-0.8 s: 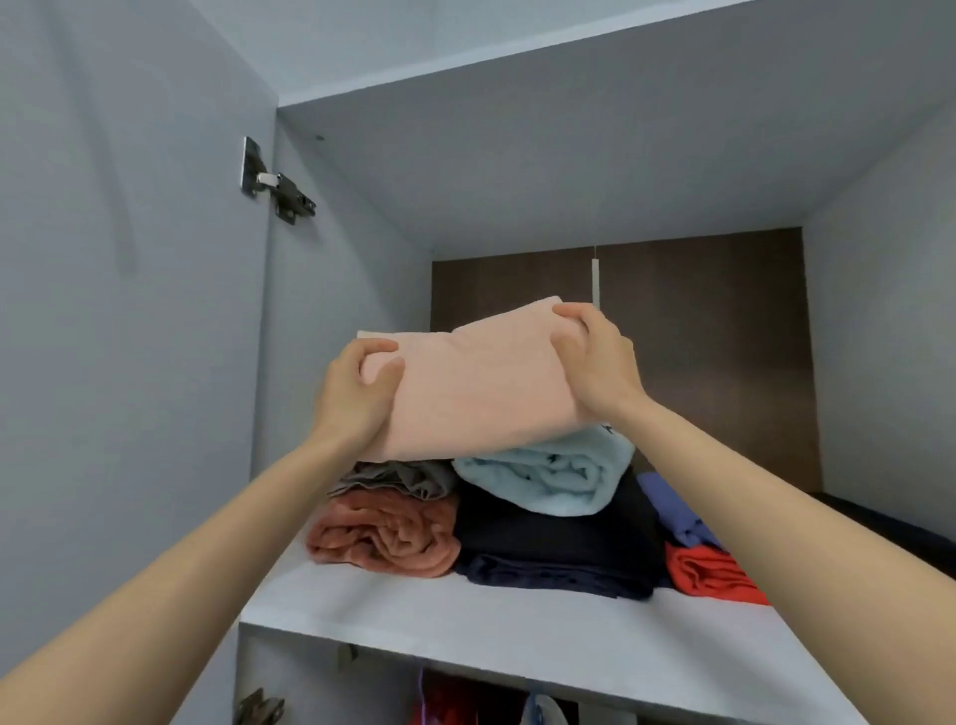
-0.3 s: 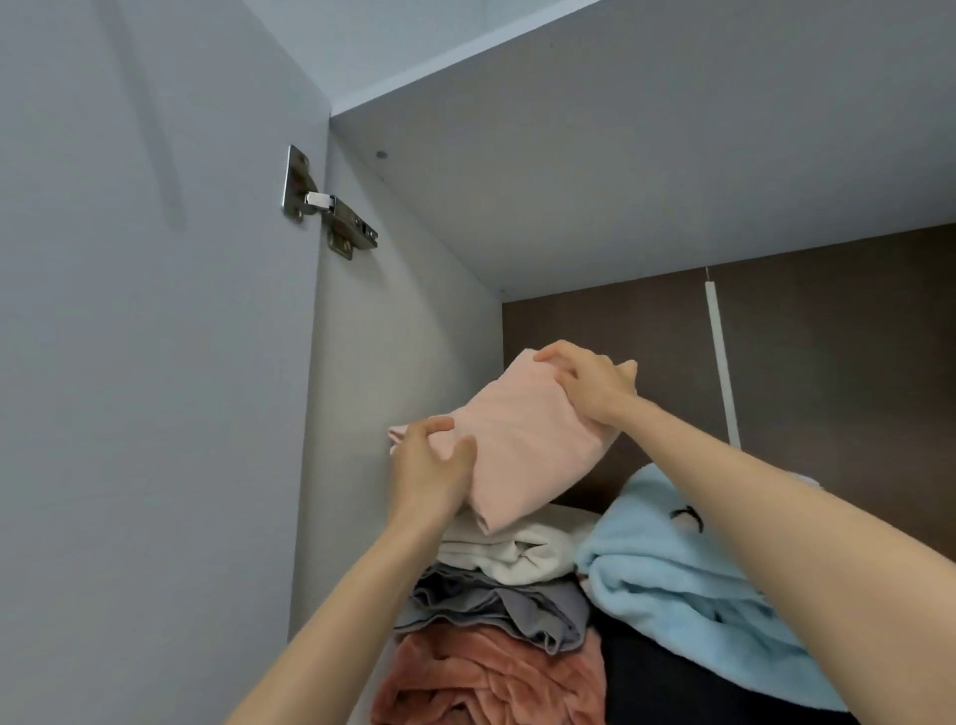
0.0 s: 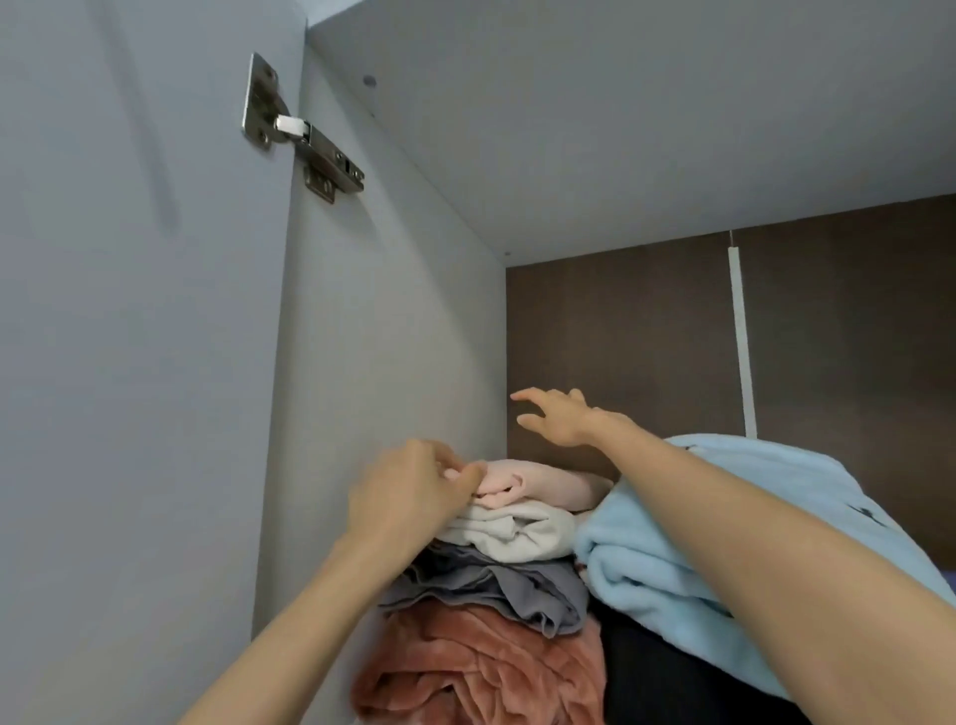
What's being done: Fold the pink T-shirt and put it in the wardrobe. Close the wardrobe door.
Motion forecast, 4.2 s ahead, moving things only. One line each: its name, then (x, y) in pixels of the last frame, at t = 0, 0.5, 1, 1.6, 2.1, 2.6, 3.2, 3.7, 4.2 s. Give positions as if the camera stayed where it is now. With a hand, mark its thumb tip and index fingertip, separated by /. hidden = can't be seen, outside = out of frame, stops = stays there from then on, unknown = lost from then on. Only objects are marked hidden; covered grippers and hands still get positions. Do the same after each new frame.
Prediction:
pink folded T-shirt: (520, 483) (497, 502) stops
left hand: (480, 460)/(463, 471) (489, 499)/(481, 517) (494, 485)/(476, 463) outside/(499, 641) unknown
right hand: (522, 415)/(513, 399) (501, 471)/(502, 479) (546, 444)/(532, 439) (792, 673)/(727, 629) unknown

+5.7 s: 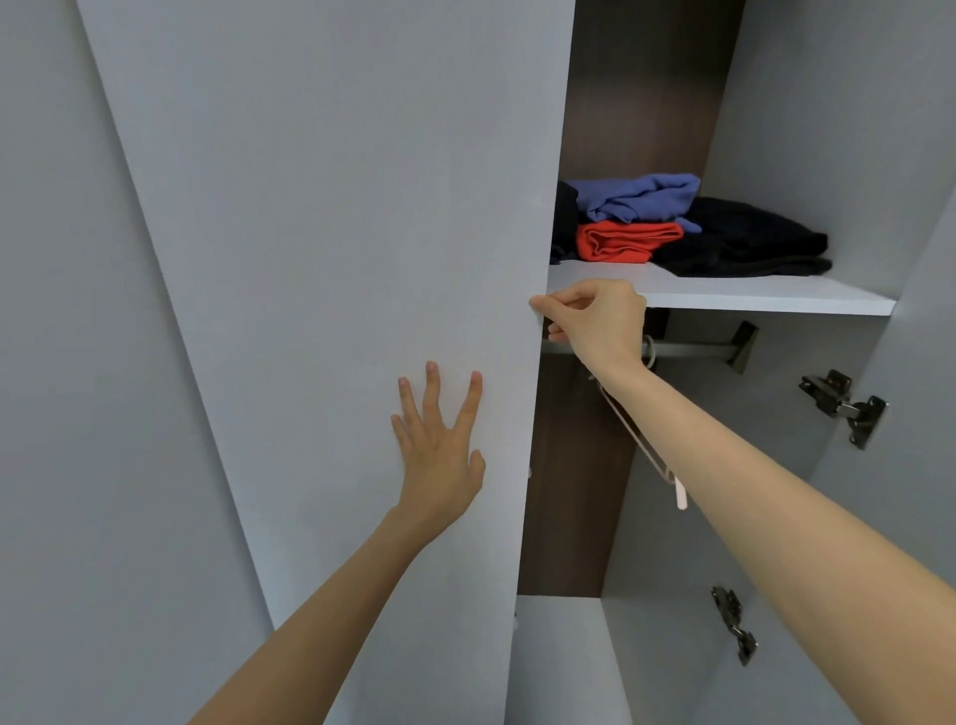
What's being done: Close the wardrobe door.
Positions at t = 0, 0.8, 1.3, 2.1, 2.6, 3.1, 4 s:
plain white wardrobe door: (373, 351) (371, 389) stops
white wardrobe door with black handle: (881, 486) (881, 486) (881, 486) outside (766, 442) (730, 374) (729, 365)
left hand: (484, 438)/(468, 369) (603, 492)/(576, 407) outside outside outside/(796, 680) (589, 511)/(520, 424) (550, 439)/(487, 355)
right hand: (536, 295)/(543, 298) (775, 414)/(752, 372) unknown

